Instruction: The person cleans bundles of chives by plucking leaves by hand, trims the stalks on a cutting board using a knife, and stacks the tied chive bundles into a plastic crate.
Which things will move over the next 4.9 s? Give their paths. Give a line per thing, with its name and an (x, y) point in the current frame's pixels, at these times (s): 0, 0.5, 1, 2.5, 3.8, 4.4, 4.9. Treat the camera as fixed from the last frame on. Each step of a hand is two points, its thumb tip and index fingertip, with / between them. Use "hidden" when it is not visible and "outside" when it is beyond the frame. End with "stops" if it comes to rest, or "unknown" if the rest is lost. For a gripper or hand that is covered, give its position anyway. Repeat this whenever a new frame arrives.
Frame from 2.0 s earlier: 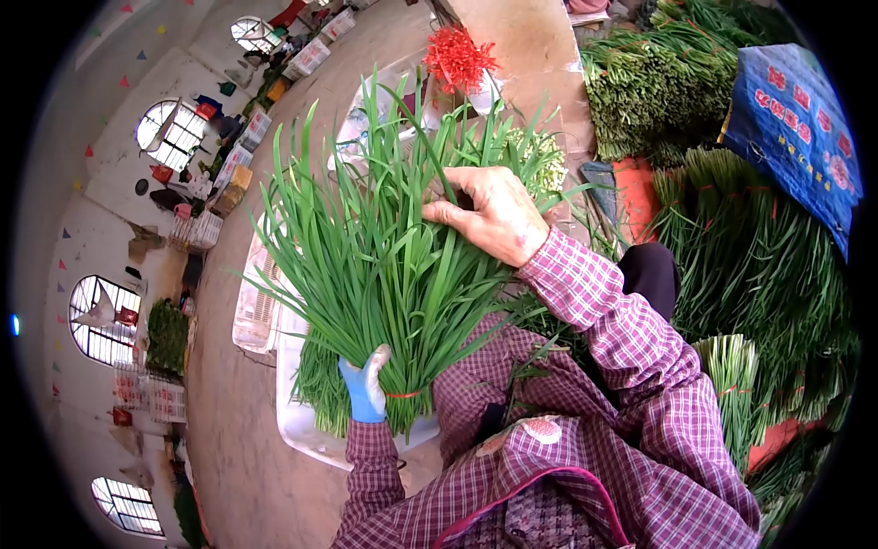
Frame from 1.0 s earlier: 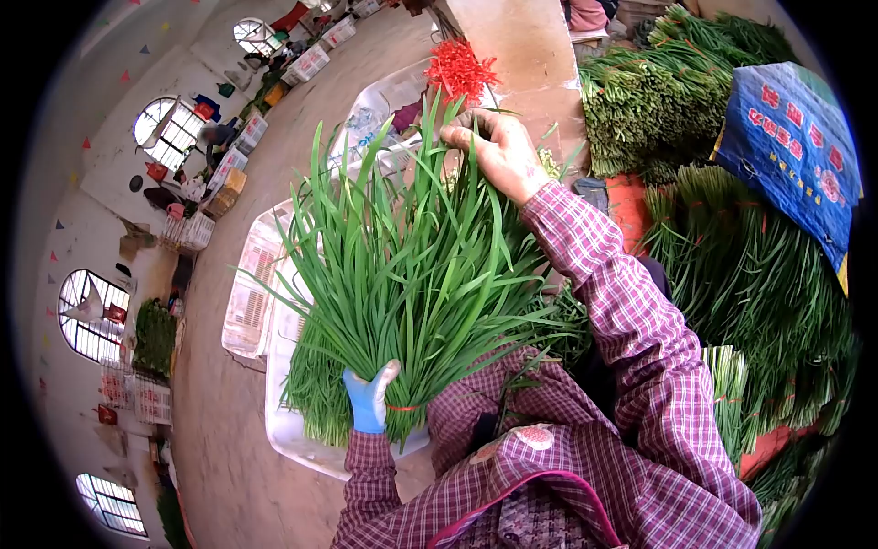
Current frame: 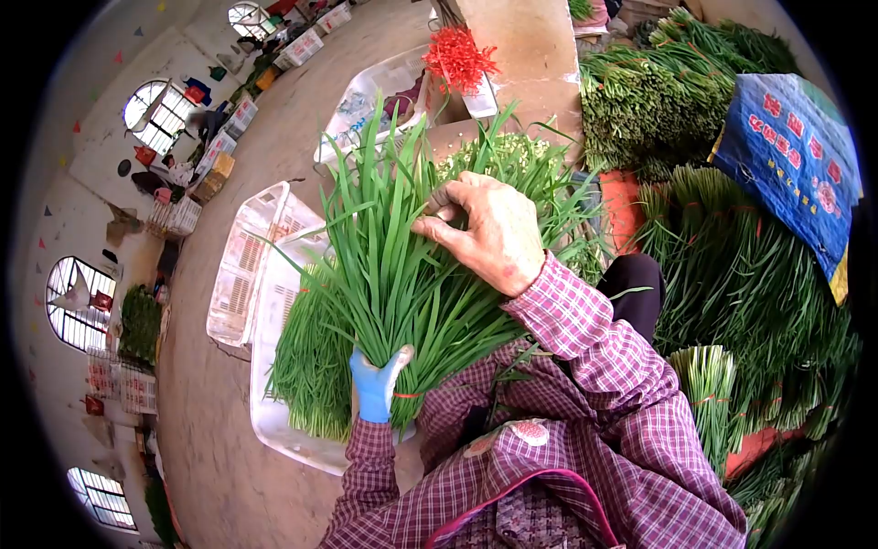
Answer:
chive bundle tied with red band: (405, 295) (405, 297) (414, 293) (425, 309) (373, 286) (379, 291) (381, 295)
left hand: (403, 349)/(386, 329) (402, 350)/(384, 330) (405, 353)/(380, 328) (415, 350)/(400, 337) (356, 330)/(339, 314) (356, 336)/(342, 321) (359, 339)/(346, 323)
right hand: (428, 227)/(443, 212) (425, 225)/(443, 221) (499, 143)/(479, 158) (400, 237)/(412, 230) (420, 279)/(423, 261) (415, 267)/(423, 255) (421, 272)/(416, 248)

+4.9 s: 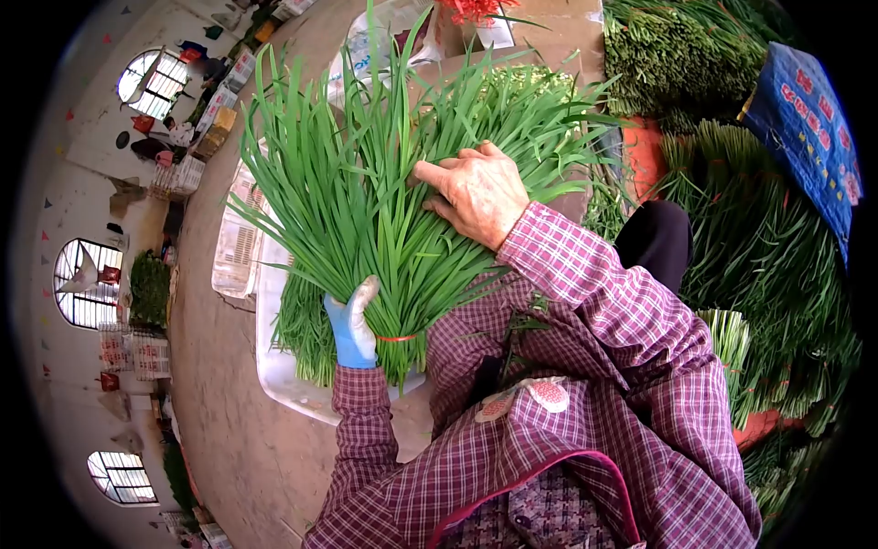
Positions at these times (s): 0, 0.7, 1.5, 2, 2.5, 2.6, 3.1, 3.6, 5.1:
chive bundle tied with red band: (387, 233) (391, 235) (387, 231) (390, 234) (398, 241) (402, 242) (408, 244) (410, 246) (402, 257)
left hand: (363, 283)/(349, 265) (364, 287)/(348, 267) (359, 295)/(343, 274) (368, 292)/(361, 271) (377, 293)/(370, 275) (379, 291)/(371, 274) (384, 295)/(378, 277) (386, 294)/(376, 275) (419, 299)/(385, 271)
right hand: (432, 205)/(425, 178) (437, 217)/(442, 202) (411, 178)/(423, 160) (417, 216)/(431, 196) (428, 229)/(433, 204) (432, 234)/(438, 209) (431, 252)/(436, 229) (436, 259)/(453, 233) (416, 307)/(406, 269)

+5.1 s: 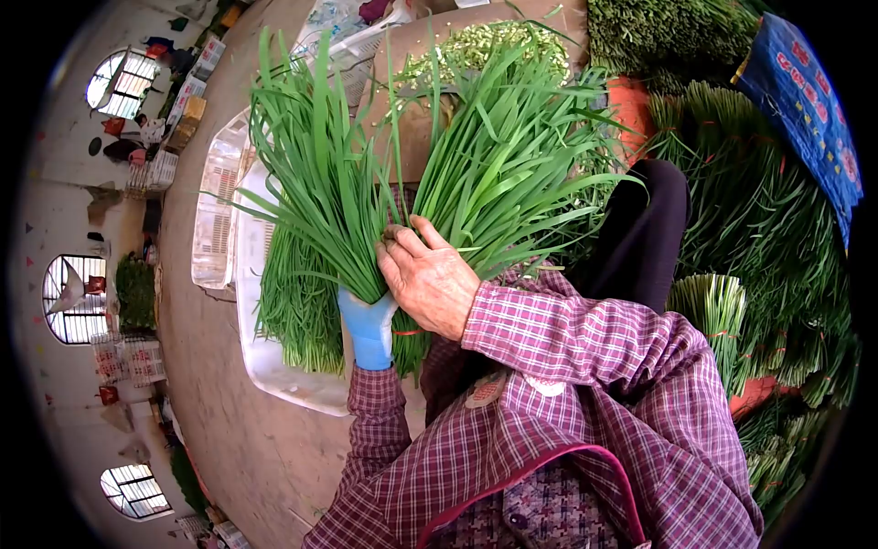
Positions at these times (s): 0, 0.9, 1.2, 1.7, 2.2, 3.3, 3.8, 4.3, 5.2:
chive bundle tied with red band: (377, 231) (397, 226) (395, 225) (403, 222) (415, 228) (416, 226) (360, 163) (512, 145) (372, 164)
left hand: (400, 275)/(361, 247) (387, 270)/(365, 251) (389, 269)/(367, 249) (390, 268)/(361, 247) (395, 274)/(366, 257) (390, 278)/(360, 257) (343, 220)/(309, 203) (382, 241)/(399, 230) (352, 224)/(362, 203)
right hand: (397, 286)/(382, 244) (429, 234)/(443, 220) (419, 223)/(446, 218) (411, 279)/(401, 265) (411, 315)/(405, 292) (504, 269)/(491, 248) (476, 305)/(495, 221) (515, 212)/(492, 200) (437, 262)/(413, 247)

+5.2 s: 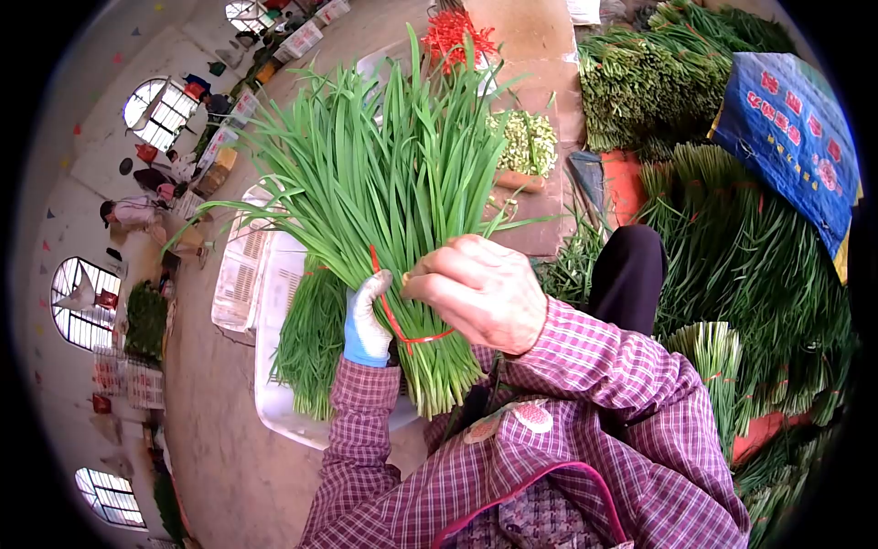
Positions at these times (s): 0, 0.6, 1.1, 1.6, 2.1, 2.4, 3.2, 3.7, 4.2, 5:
chive bundle tied with red band: (395, 233) (405, 254) (405, 259) (406, 265) (396, 256) (385, 247) (376, 236) (373, 248) (380, 260) (405, 259)
left hand: (376, 279)/(385, 264) (385, 297)/(392, 273) (386, 305)/(392, 279) (394, 311)/(398, 282) (382, 298)/(391, 274) (364, 285)/(384, 269) (355, 296)/(359, 280) (358, 309)/(356, 285) (389, 300)/(375, 273) (412, 309)/(400, 279)
right hand: (439, 298)/(423, 284) (453, 264)/(467, 244) (460, 269)/(457, 258) (448, 262)/(458, 251) (434, 292)/(434, 283) (425, 289)/(428, 289) (411, 196)/(427, 196) (522, 107)/(507, 123) (359, 202)/(360, 191) (396, 147)/(405, 145)

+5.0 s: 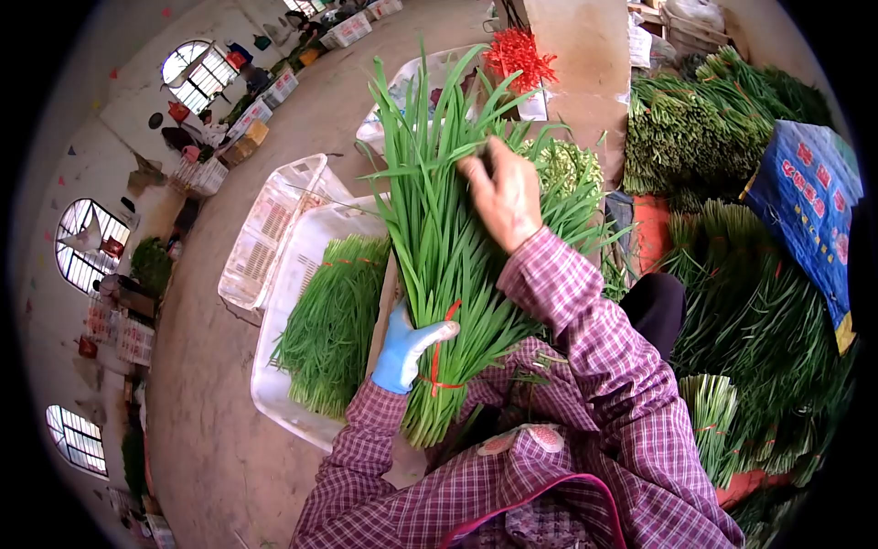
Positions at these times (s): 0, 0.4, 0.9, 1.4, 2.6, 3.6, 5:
chive bundle tied with red band: (450, 272) (426, 275) (428, 276) (391, 218) (416, 325) (476, 307) (503, 274)
left hand: (450, 322)/(440, 290) (386, 278)/(401, 268) (397, 240)/(412, 218) (299, 258)/(327, 238) (414, 295)/(389, 238) (520, 286)/(500, 218) (509, 226)/(517, 196)
right hand: (466, 159)/(474, 159) (569, 185)/(591, 139) (461, 300)/(394, 289) (414, 256)/(403, 145) (468, 187)/(477, 152) (536, 144)/(551, 124) (626, 162)/(631, 145)

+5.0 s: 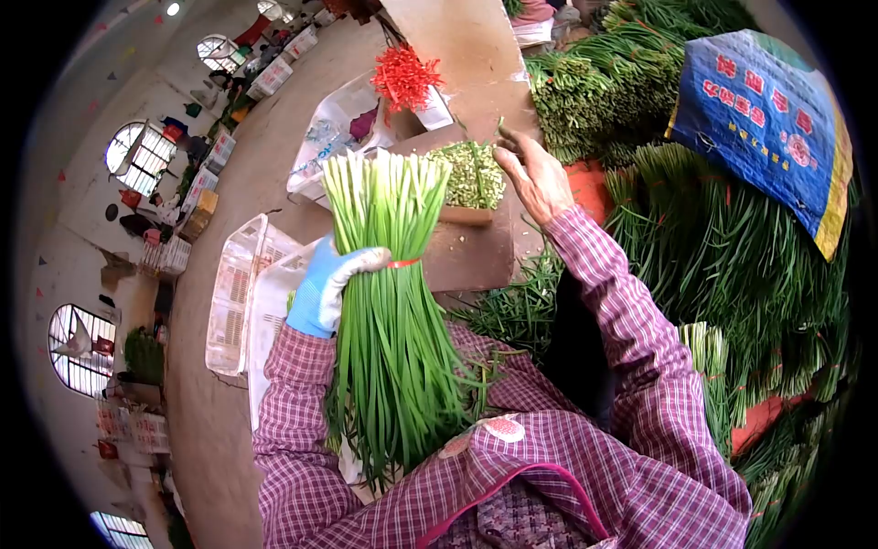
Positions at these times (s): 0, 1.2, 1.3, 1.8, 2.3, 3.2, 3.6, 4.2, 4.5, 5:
chive bundle tied with red band: (390, 302) (404, 296) (406, 296) (399, 308) (415, 309) (421, 310) (421, 309) (414, 312) (419, 311) (404, 312)
left hand: (381, 259)/(386, 227) (356, 262)/(376, 233) (355, 259)/(369, 235) (348, 265)/(364, 240) (369, 267)/(380, 236) (369, 270)/(389, 252) (360, 270)/(376, 252) (358, 268)/(375, 244) (362, 268)/(377, 246) (345, 275)/(357, 256)
right hand: (493, 153)/(505, 131) (452, 167)/(441, 161) (421, 152)/(416, 123) (358, 189)/(349, 164) (381, 211)/(369, 194) (422, 20)/(430, 11) (432, 186)/(418, 172) (396, 228)/(374, 222) (361, 171)/(352, 161) (548, 47)/(552, 39)

